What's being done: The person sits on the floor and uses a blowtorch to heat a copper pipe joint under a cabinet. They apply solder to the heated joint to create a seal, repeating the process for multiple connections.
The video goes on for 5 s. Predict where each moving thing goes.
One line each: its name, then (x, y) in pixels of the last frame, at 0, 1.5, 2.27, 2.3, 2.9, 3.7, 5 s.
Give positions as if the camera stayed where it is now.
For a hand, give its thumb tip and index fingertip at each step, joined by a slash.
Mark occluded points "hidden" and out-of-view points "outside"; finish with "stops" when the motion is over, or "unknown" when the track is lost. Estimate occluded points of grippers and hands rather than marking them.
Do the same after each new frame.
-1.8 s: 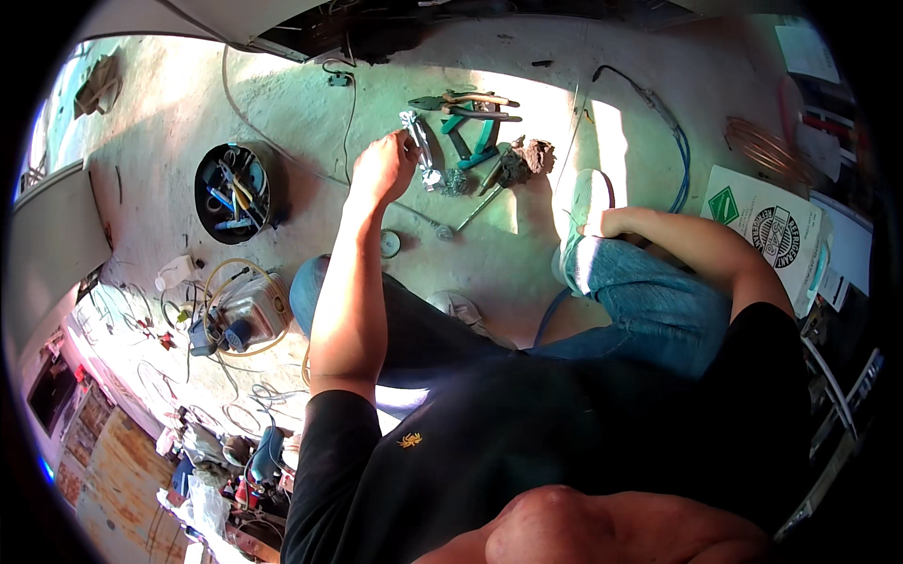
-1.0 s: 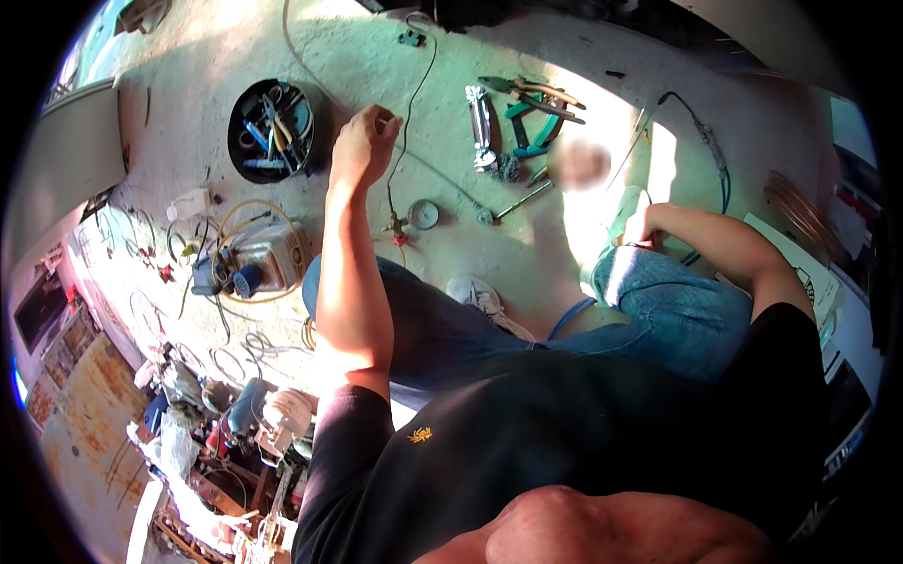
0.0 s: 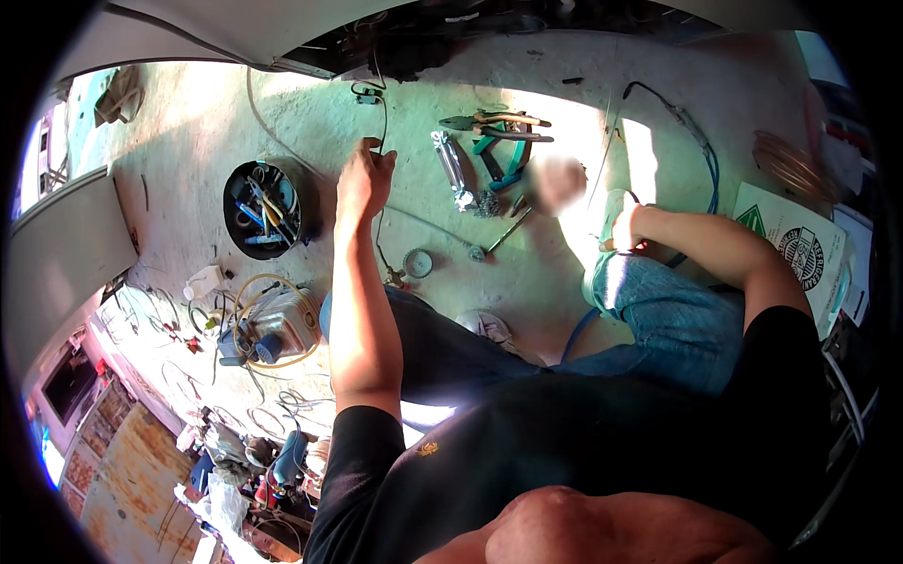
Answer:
thin copper tube with gauge: (381, 155) (383, 139) (381, 130) (382, 130) (388, 125) stops
left hand: (390, 155)/(374, 146) (386, 139)/(367, 129) (379, 128)/(384, 134) (380, 128)/(385, 134) (385, 128)/(389, 135) (387, 128)/(391, 136) (390, 124)/(394, 131)
right hand: (618, 249)/(615, 248) (603, 247)/(634, 247) stops

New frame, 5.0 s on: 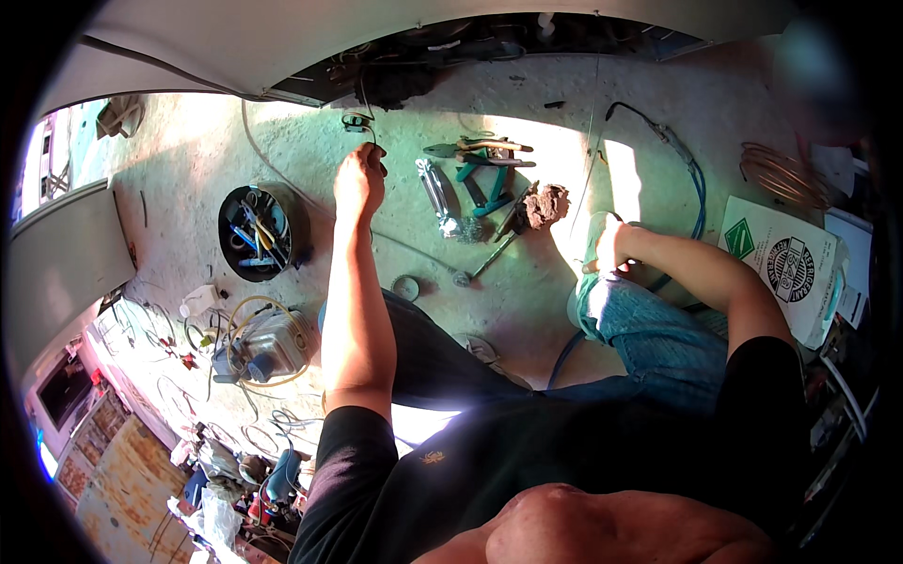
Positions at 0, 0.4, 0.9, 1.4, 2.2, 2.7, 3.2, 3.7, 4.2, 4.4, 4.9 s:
gas brazing torch: (673, 141) (673, 141) (672, 138) (669, 145) (659, 179) (602, 168) (574, 169) (551, 175) (580, 160) (586, 164) (588, 117)
teal lighter: (504, 226) (504, 226) (504, 226) (510, 216) (522, 196) (449, 152) (426, 150) (418, 144) hidden hidden hidden
thin copper tube with gauge: (375, 152) (362, 154) (362, 196) stops
left hand: (377, 151)/(382, 158) (372, 153)/(368, 156) (418, 187)/(409, 184) (490, 206)/(487, 203) (513, 213)/(506, 208) (461, 165)/(469, 153) (397, 131)/(440, 144) (398, 133)/(433, 132) (503, 235)/(497, 228) (502, 235)/(497, 223) (497, 230)/(489, 213)
right hand: (589, 270)/(621, 269) (624, 191)/(637, 195) (669, 132)/(671, 127) (668, 140)/(672, 134) (657, 184)/(646, 186) (622, 142)/(593, 184) (597, 135)/(563, 190) (569, 135)/(543, 185) (591, 132)/(567, 177) (597, 135)/(575, 178) (579, 127)/(581, 139)

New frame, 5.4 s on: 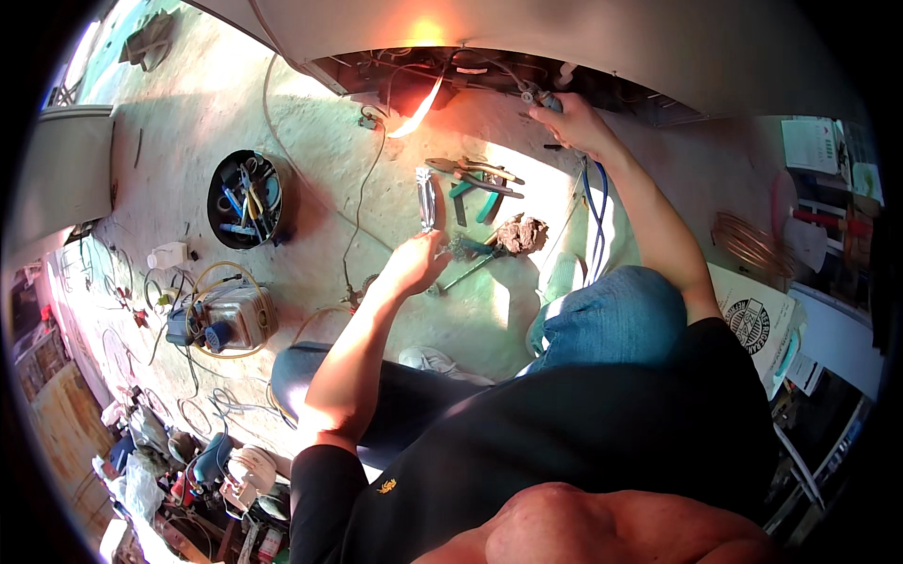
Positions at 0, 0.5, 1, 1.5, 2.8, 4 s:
gas brazing torch: (542, 100) (516, 86) (506, 77) (493, 75) stops
yellow-handled pliers: (473, 173) (473, 173) (480, 168) (486, 161) (439, 129) (435, 107)
left hand: (447, 258)/(442, 245) (474, 227)/(471, 231) (478, 187)/(481, 199) (462, 188)/(465, 200) (423, 113)/(429, 121) (430, 103)/(429, 115)
right hand: (531, 112)/(541, 120) (509, 93)/(509, 84) (502, 87)/(505, 73) (489, 84)/(500, 74) (486, 84)/(501, 80) (482, 82)/(494, 78)

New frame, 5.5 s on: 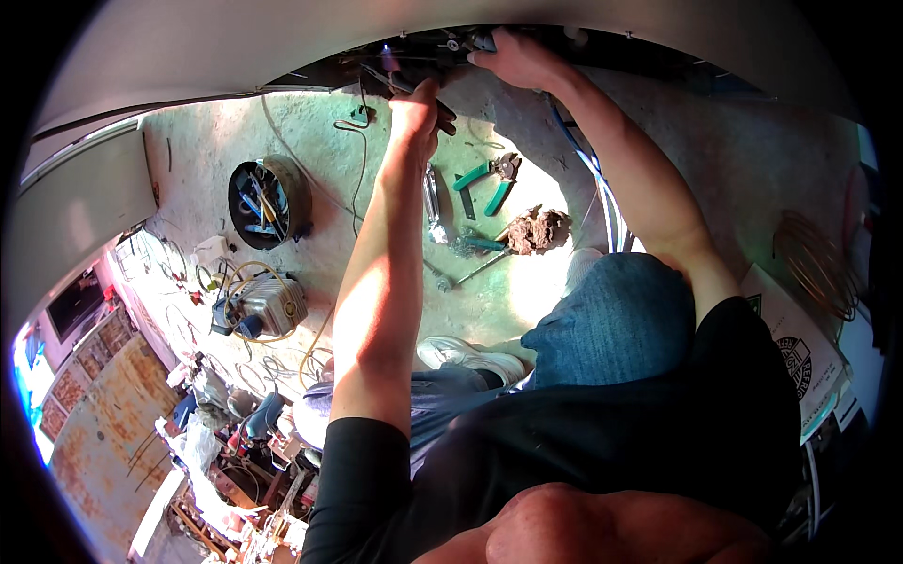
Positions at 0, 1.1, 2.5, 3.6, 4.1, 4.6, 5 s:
left hand: (437, 83)/(436, 87) (438, 79)/(439, 84) (439, 79)/(440, 74) (440, 79)/(440, 66) (443, 78)/(445, 72) stops

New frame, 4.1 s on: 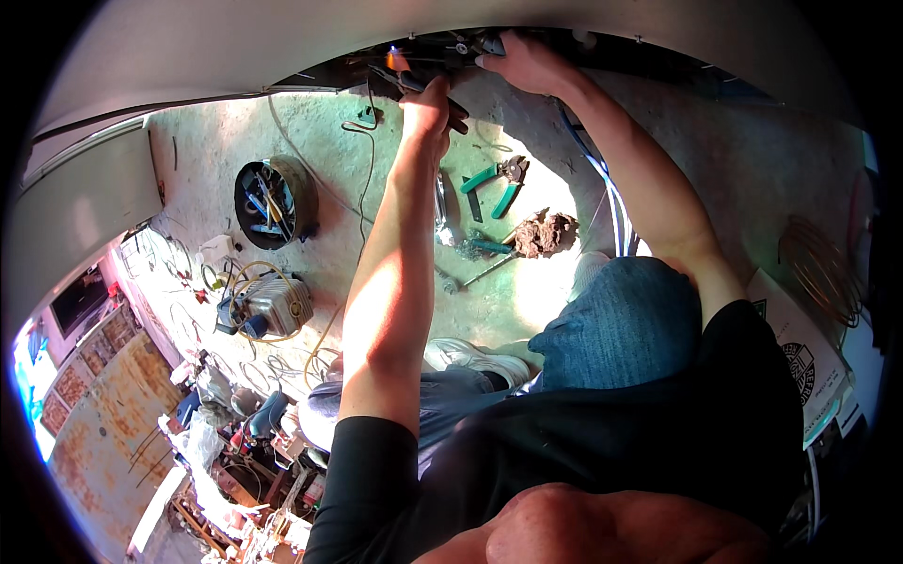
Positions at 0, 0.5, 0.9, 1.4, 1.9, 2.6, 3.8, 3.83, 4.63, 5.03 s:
gas brazing torch: (483, 45) (481, 46) (482, 45) (480, 47) (482, 47) (481, 47) (517, 59) (519, 60) (570, 79) (581, 87)
yellow-handled pliers: (413, 89) (412, 90) (413, 88) (413, 88) (414, 88) (415, 88) (414, 92) (415, 92) (432, 213) (422, 222)
left hand: (450, 81)/(451, 74) (446, 79)/(448, 80) (448, 78)/(451, 82) (449, 79)/(453, 83) (449, 80)/(453, 82) (451, 78)/(455, 79) (447, 94)/(446, 98) (447, 95)/(446, 100) (441, 246)/(417, 225) (593, 217)/(589, 210)
right hand: (479, 61)/(501, 46) (478, 61)/(500, 48) (477, 61)/(501, 45) (475, 63)/(497, 46) (476, 63)/(497, 45) (476, 63)/(495, 43) (511, 73)/(516, 51) (513, 73)/(517, 51) (552, 103)/(559, 79) (567, 116)/(574, 88)

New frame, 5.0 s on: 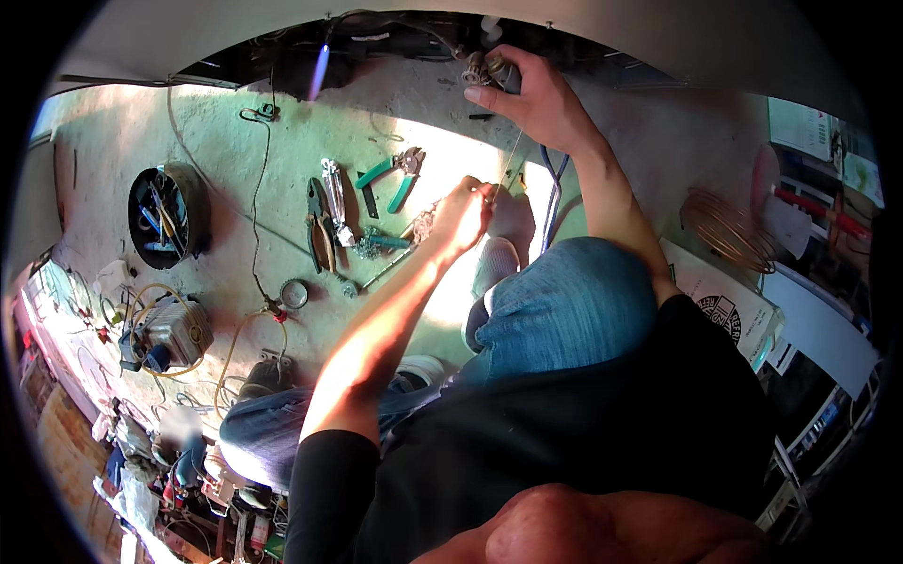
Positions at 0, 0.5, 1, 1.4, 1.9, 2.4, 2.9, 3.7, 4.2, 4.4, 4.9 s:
gas brazing torch: (487, 69) (513, 63) (443, 61) (402, 38) (395, 33) (379, 40) stops
thin brazing rod: (499, 183) (437, 211) (180, 289) (187, 282) (211, 250) (233, 224) (228, 223) stops
left hand: (492, 203)/(487, 197) (437, 217)/(449, 220) (196, 277)/(217, 246) (209, 254)/(217, 220) (230, 222)/(236, 196) (242, 206)/(241, 177) (231, 205)/(236, 176) unknown
right hand: (472, 95)/(479, 71) (496, 78)/(504, 65) (434, 73)/(450, 78) (397, 49)/(416, 49) (390, 46)/(413, 54) (375, 51)/(397, 39) stops

